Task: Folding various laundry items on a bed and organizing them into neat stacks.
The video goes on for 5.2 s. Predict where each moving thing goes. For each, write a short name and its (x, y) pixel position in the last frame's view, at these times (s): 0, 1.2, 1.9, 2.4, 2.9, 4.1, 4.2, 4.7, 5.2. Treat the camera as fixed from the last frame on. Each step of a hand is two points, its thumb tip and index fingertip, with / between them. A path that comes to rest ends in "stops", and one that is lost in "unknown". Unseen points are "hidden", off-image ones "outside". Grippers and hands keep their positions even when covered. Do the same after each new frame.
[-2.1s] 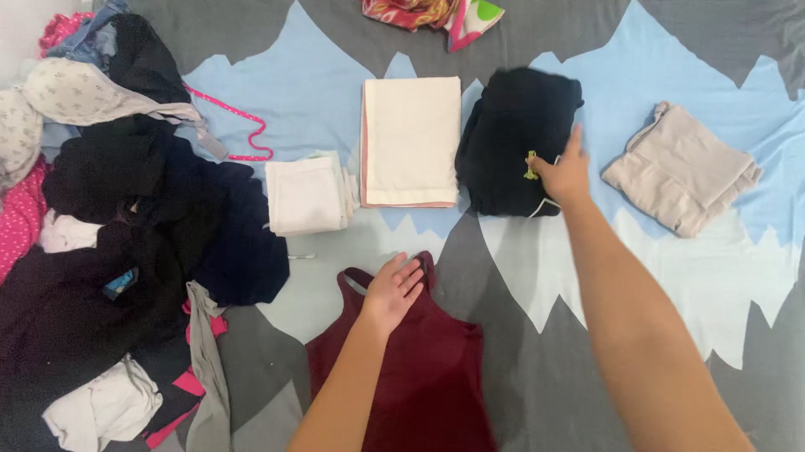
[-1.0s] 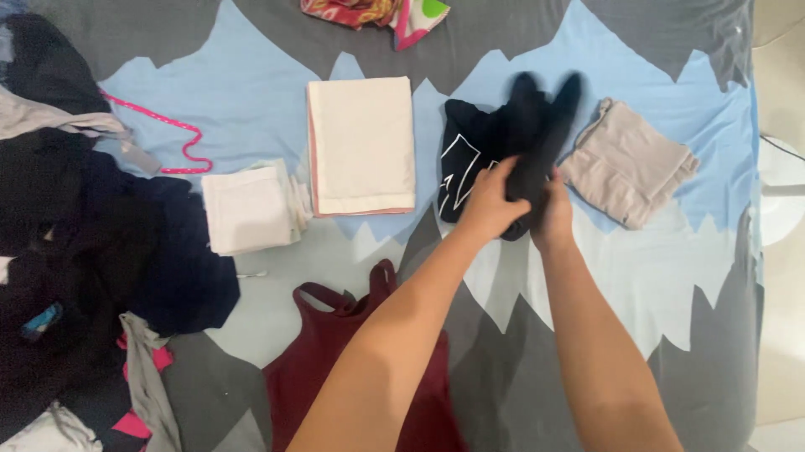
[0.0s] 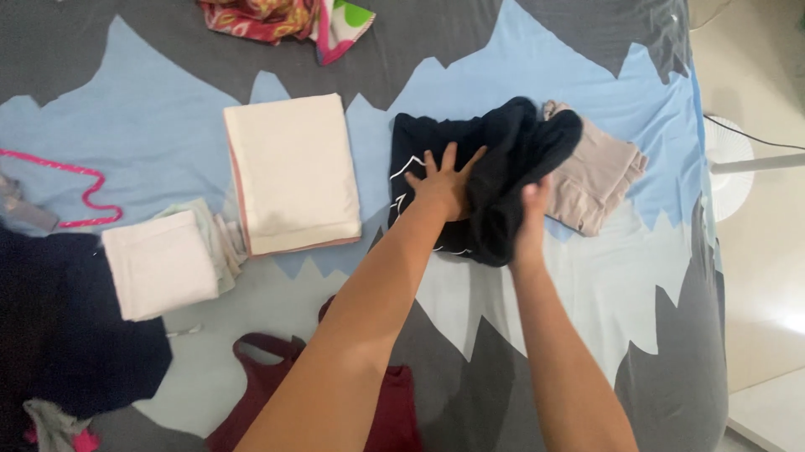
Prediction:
folded black shorts with yellow lettering: (518, 173) (450, 153) (441, 168) (437, 147) (464, 116) stops
maroon tank top: (283, 395) (283, 395) (283, 395) (283, 395) (283, 395) (313, 360) (326, 360) (359, 381) (362, 388)
left hand: (473, 201)/(482, 145) (438, 118)/(401, 102) (415, 200)/(395, 177) (403, 174)/(373, 174) (309, 250)/(317, 236) (150, 419)/(170, 372) (184, 420)/(198, 378) (264, 423)/(268, 415) (270, 447)/(265, 419)
right hand: (535, 188)/(529, 158) (408, 223)/(418, 185) (458, 201)/(475, 167) (464, 170)/(471, 163) (480, 229)/(470, 227) (488, 363)/(492, 371) (497, 387)/(495, 395) (470, 402)/(473, 408) (470, 416)/(467, 413)

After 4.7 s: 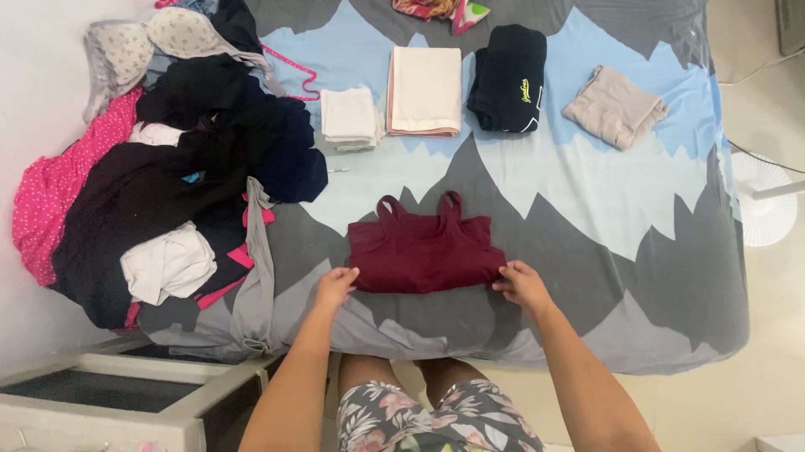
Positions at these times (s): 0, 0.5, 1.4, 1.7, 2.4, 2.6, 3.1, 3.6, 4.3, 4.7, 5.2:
maroon tank top: (424, 254) (424, 263) (426, 297) (423, 294) (431, 296) (434, 297) (435, 299) (434, 303) (428, 292) stops
left hand: (358, 268)/(358, 275) (358, 290)/(353, 284) (347, 339)/(359, 330) (357, 324)/(363, 316) (405, 328)/(396, 302) (404, 333)/(395, 313) (404, 333)/(397, 310) (403, 332)/(396, 306) (352, 250)/(347, 234) (356, 238)/(351, 234) (350, 274)/(362, 268)
right hand: (501, 266)/(503, 271) (501, 274)/(499, 280) (513, 326)/(508, 314) (508, 308)/(501, 297) (380, 258)/(375, 228) (376, 314)/(364, 292) (382, 311)/(365, 295) (371, 268)/(352, 248) (464, 251)/(468, 243) (483, 235)/(486, 231) (494, 264)/(490, 252)

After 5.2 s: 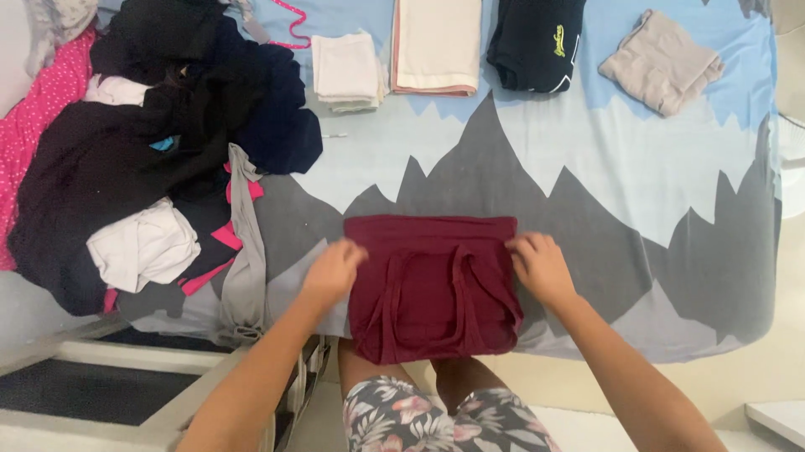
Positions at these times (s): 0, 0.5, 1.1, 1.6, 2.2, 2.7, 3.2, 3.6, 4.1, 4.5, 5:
maroon tank top: (433, 288) (429, 282) (424, 242) (422, 245) (437, 241) (497, 262) (521, 282) (496, 280) (481, 278) (462, 264) (456, 233)
left hand: (349, 261)/(363, 255) (345, 323)/(367, 300) (355, 249)/(355, 252) (360, 248)/(333, 241) (403, 242)/(407, 223) (487, 297)/(503, 273) (546, 327)/(538, 304) (455, 272)/(464, 239) (411, 245)/(410, 235) (435, 241)/(427, 228) (427, 180)/(425, 180)
right hand: (513, 258)/(510, 244) (514, 328)/(491, 298) (498, 257)/(494, 249) (486, 251)/(501, 246) (446, 254)/(454, 229) (524, 244)/(493, 235) (524, 264)/(500, 248) (545, 266)/(500, 247) (533, 264)/(487, 249) (536, 234)/(474, 231) (489, 237)/(473, 231)

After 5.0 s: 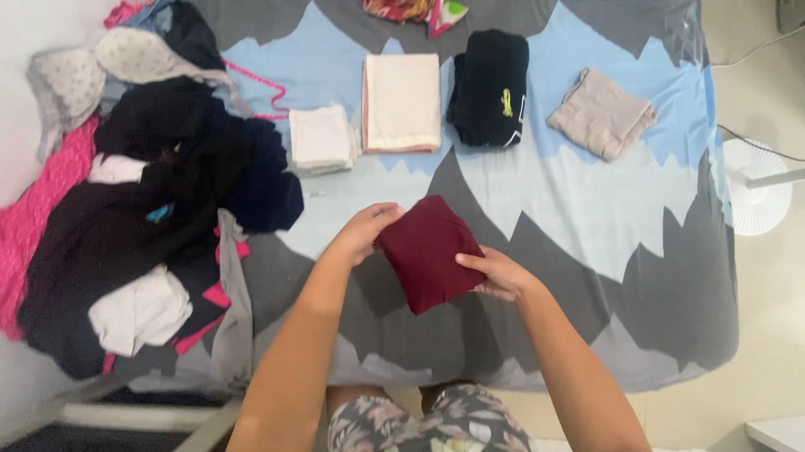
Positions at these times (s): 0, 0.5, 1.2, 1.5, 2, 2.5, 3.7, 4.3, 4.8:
maroon tank top: (430, 254) (505, 102) (495, 101) (494, 102) (502, 105) (491, 99) (487, 99) (457, 121) (450, 113)
left hand: (399, 208)/(401, 207) (356, 196)/(364, 198) (353, 204)/(360, 209) (347, 208)/(353, 213) (339, 222)/(347, 225) (344, 226)/(352, 229) (374, 196)/(380, 199) (425, 102)/(431, 128) (420, 102)/(425, 119)
right hand: (458, 256)/(448, 250) (525, 111)/(517, 111) (513, 108)/(514, 107) (518, 114)/(517, 119) (530, 130)/(527, 120) (493, 106)/(518, 83) (497, 98)/(534, 96) (478, 121)/(462, 126) (476, 127)/(469, 129)

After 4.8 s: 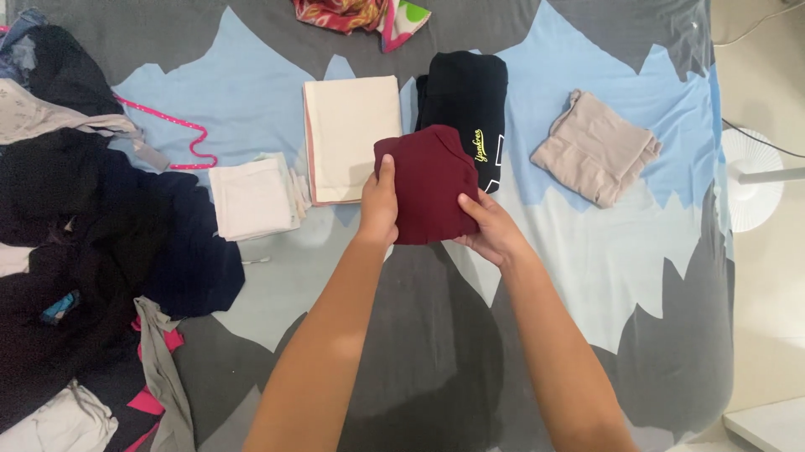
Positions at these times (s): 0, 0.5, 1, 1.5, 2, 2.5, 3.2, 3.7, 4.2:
maroon tank top: (426, 185) (448, 169) (478, 123) stops
white printed T-shirt: (60, 422) (60, 422) (60, 422) (60, 422) (60, 422) (60, 422) (65, 396) (76, 442) (213, 416)
left hand: (386, 156)/(394, 163) (403, 141)/(414, 161) (418, 149)/(420, 149) (390, 180)/(396, 180) (325, 226)/(338, 218) (175, 368)/(186, 356) (61, 401)/(84, 398) (246, 402)/(258, 417) (238, 428)/(266, 403)
right hand: (461, 194)/(451, 183) (480, 180)/(460, 165) (510, 133)/(502, 121) (509, 147)/(508, 143) (501, 196)/(493, 197) (321, 313)/(316, 313) (310, 354)/(307, 348) (234, 405)/(238, 392) (374, 380)/(373, 348)

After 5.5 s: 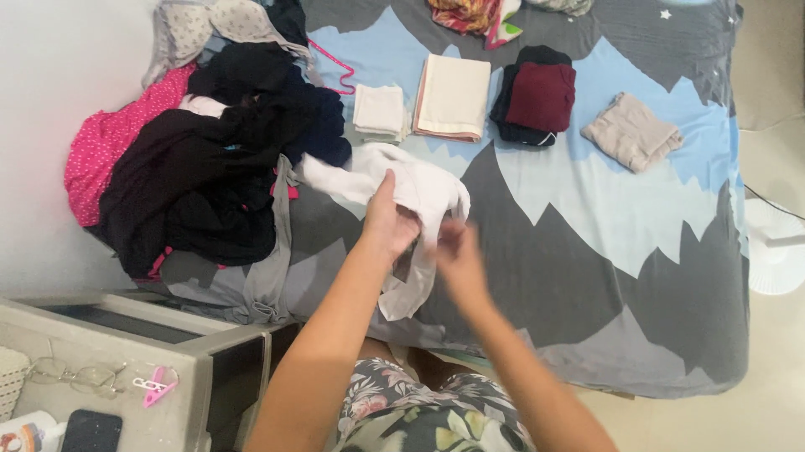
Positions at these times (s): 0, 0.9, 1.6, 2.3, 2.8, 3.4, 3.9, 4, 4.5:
white printed T-shirt: (409, 201) (472, 135) (408, 261) (441, 177) (442, 257) (441, 255) stops
left hand: (393, 171)/(419, 168) (322, 72)/(339, 57) (310, 329)/(308, 328) (261, 183)/(276, 167) (336, 358)/(342, 352) (324, 295)/(309, 287) (296, 296)/(293, 297) stops
right hand: (429, 250)/(443, 226) (618, 141)/(620, 128) (537, 320)/(540, 308) (660, 164)/(650, 143) (581, 342)/(569, 322) (574, 361)/(574, 356) (570, 335)/(581, 337) (572, 334)/(582, 337) (583, 338)/(593, 342)

